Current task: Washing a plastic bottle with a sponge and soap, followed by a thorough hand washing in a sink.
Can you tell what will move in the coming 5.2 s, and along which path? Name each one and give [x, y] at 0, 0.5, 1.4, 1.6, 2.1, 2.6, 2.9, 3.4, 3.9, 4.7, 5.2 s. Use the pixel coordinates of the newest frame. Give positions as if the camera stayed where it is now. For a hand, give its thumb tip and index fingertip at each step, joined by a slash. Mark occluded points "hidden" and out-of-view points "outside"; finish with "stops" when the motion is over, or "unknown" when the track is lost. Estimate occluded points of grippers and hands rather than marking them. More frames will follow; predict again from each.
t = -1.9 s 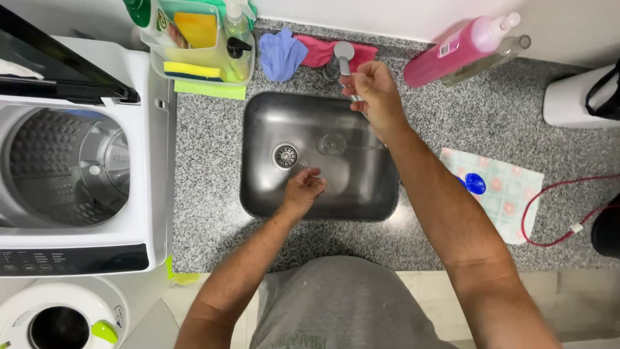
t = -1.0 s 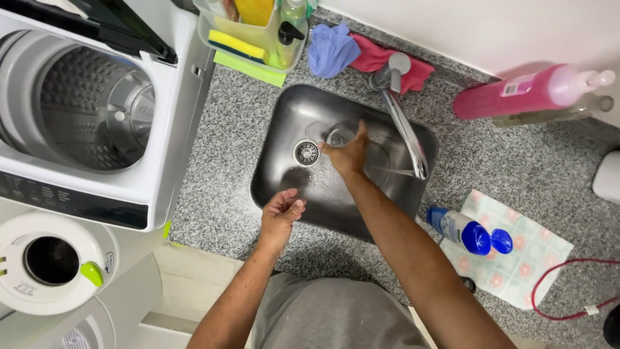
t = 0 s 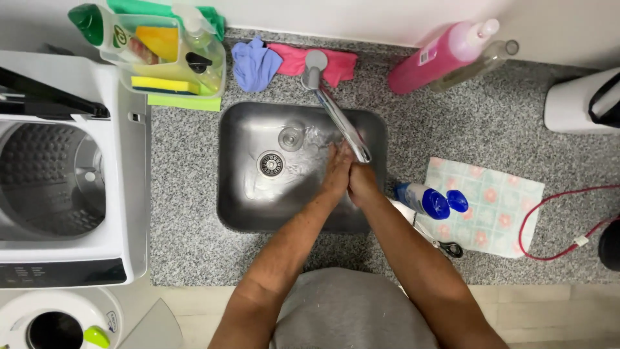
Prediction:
left hand: [348, 148]/[348, 141] [330, 149]/[343, 144] [341, 143]/[349, 158] [342, 148]/[354, 149] [347, 153]/[352, 149] [354, 161]/[350, 145] [343, 140]/[339, 143] [346, 136]/[346, 153] [350, 142]/[349, 155] [345, 147]/[360, 140] [344, 150]/[360, 141]
right hand: [348, 148]/[344, 148] [342, 143]/[341, 144] [344, 146]/[348, 148] [344, 148]/[349, 150] [343, 152]/[343, 152] [351, 132]/[341, 136] [342, 142]/[341, 143] [337, 144]/[343, 132] [358, 139]/[349, 129] [358, 136]/[349, 137] [353, 139]/[340, 149]

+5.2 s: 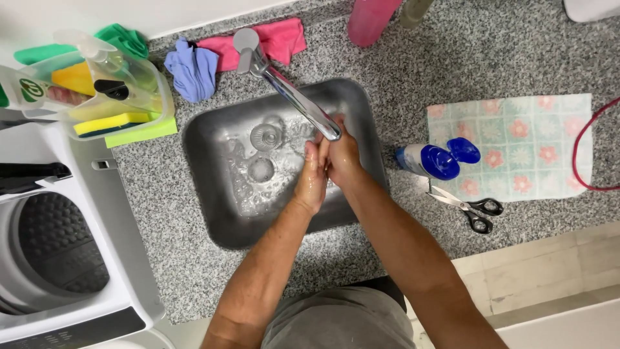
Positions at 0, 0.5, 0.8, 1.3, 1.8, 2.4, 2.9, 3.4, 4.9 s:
left hand: [306, 139]/[329, 122] [307, 143]/[324, 127] [312, 139]/[323, 127] [326, 146]/[320, 136] [329, 143]/[332, 137] [334, 146]/[319, 123] [324, 130]/[325, 154] [320, 140]/[314, 129] [327, 146]/[326, 133]
right hand: [324, 121]/[315, 137] [331, 114]/[312, 138] [328, 122]/[314, 141] [317, 132]/[313, 123] [307, 148]/[308, 138] [317, 116]/[303, 126] [311, 134]/[313, 155] [312, 144]/[317, 132] [326, 136]/[322, 132]

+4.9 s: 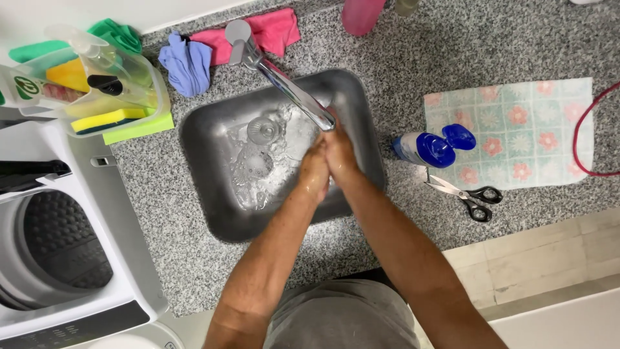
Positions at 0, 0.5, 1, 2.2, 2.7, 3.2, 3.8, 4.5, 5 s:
flat yellow-orange sponge: [67, 76] [67, 76] [67, 76] [67, 76] [67, 76] [67, 76] [67, 76] [103, 78] [48, 122]
left hand: [323, 137]/[322, 124] [324, 148]/[326, 134] [328, 174]/[337, 180] [303, 195]/[311, 167] [316, 175]/[306, 159] [306, 189]/[296, 169] [229, 173]/[219, 162] [75, 81]/[79, 73] [42, 154]/[39, 164]
right hand: [322, 128]/[318, 124] [328, 137]/[325, 137] [315, 152]/[316, 138] [286, 154]/[277, 161] [305, 142]/[292, 162] [293, 148]/[297, 167] [278, 162]/[282, 147] [263, 174]/[263, 166] [218, 140]/[213, 133]

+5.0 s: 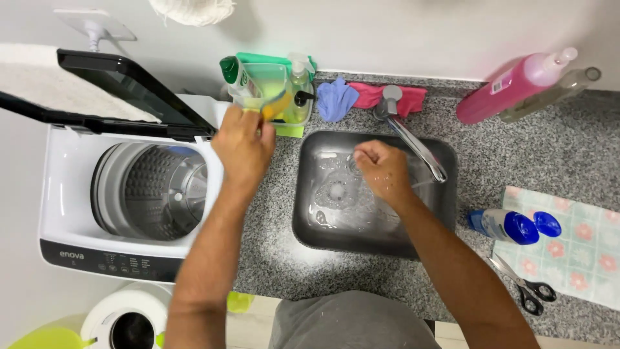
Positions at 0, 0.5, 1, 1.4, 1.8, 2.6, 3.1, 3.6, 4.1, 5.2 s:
flat yellow-orange sponge: [276, 105] [338, 183] [353, 179] [366, 179] [384, 167] [382, 176] [382, 180] [397, 159] [388, 172] [406, 192]
pink dish soap bottle: [511, 87] [511, 87] [512, 88] [503, 104] [495, 123] [514, 131] [496, 150] [482, 127] [509, 101] [514, 104]
left hand: [261, 122]/[260, 127] [324, 182]/[314, 187] [335, 184]/[333, 171] [348, 180]/[344, 172] [362, 164]/[359, 163] [356, 169]/[367, 164] [356, 173]/[364, 169] [366, 154]/[375, 152] [362, 166]/[370, 162] [368, 187]/[356, 170]
right hand: [356, 156]/[353, 150] [474, 116]/[498, 110] [484, 85]/[539, 77] [479, 100]/[531, 80] [440, 133]/[475, 99] [436, 140]/[428, 137] [432, 145]/[420, 147] [461, 135]/[501, 96] [494, 95]/[550, 77] [406, 184]/[412, 187]

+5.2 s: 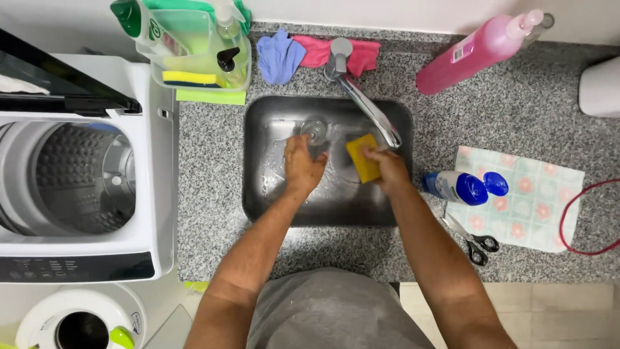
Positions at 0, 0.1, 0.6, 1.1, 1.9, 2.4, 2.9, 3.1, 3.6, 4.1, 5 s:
clear drinking glass: [314, 132] [316, 131] [319, 128] [369, 156] [349, 170] [322, 177] [319, 174] [319, 173] [326, 172] [318, 172] [320, 177]
flat yellow-orange sponge: [364, 158] [369, 148] [365, 134] [397, 155] [372, 141] [334, 170] [329, 175] [327, 175] [328, 173] [316, 175] [320, 180]
left hand: [324, 156]/[311, 137] [323, 154]/[304, 124] [324, 145]/[313, 121] [364, 170]/[367, 143] [344, 147]/[351, 163] [314, 192]/[319, 162] [305, 195]/[324, 162] [302, 188]/[323, 163] [315, 198]/[329, 172] [307, 151]/[300, 160] [306, 159]/[304, 171]
right hand: [364, 149]/[371, 152] [368, 139]/[375, 143] [361, 133]/[374, 128] [390, 158]/[400, 154] [382, 139]/[384, 134] [336, 178]/[334, 166] [326, 187]/[327, 169] [324, 188]/[327, 168] [320, 185]/[324, 174] [316, 191]/[327, 189] [315, 193]/[325, 179]

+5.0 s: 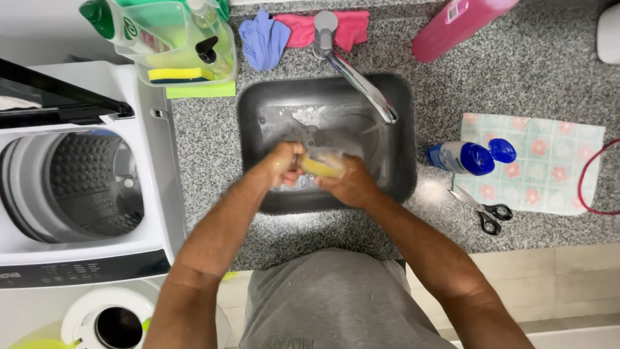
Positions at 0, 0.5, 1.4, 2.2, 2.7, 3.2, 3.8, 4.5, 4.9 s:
clear drinking glass: [321, 163] [325, 164] [327, 169] [315, 169] [326, 164] [320, 175] [337, 166] [305, 176] [326, 163]
flat yellow-orange sponge: [320, 167] [325, 165] [330, 175] [324, 159] [333, 146] [315, 174] [346, 185] [342, 163] [339, 149]
left hand: [304, 146]/[304, 158] [308, 150]/[309, 158] [307, 152]/[306, 161] [301, 152]/[294, 157] [308, 151]/[306, 156] [305, 158]/[304, 163] [319, 186]/[310, 175] [307, 159]/[300, 170] [303, 151]/[304, 155]
right hand: [316, 181]/[324, 165] [317, 171]/[331, 168] [322, 187]/[332, 174] [340, 166]/[332, 143] [330, 162]/[333, 149] [317, 178]/[315, 165] [330, 165]/[331, 152] [304, 200]/[292, 195] [327, 165]/[328, 153]

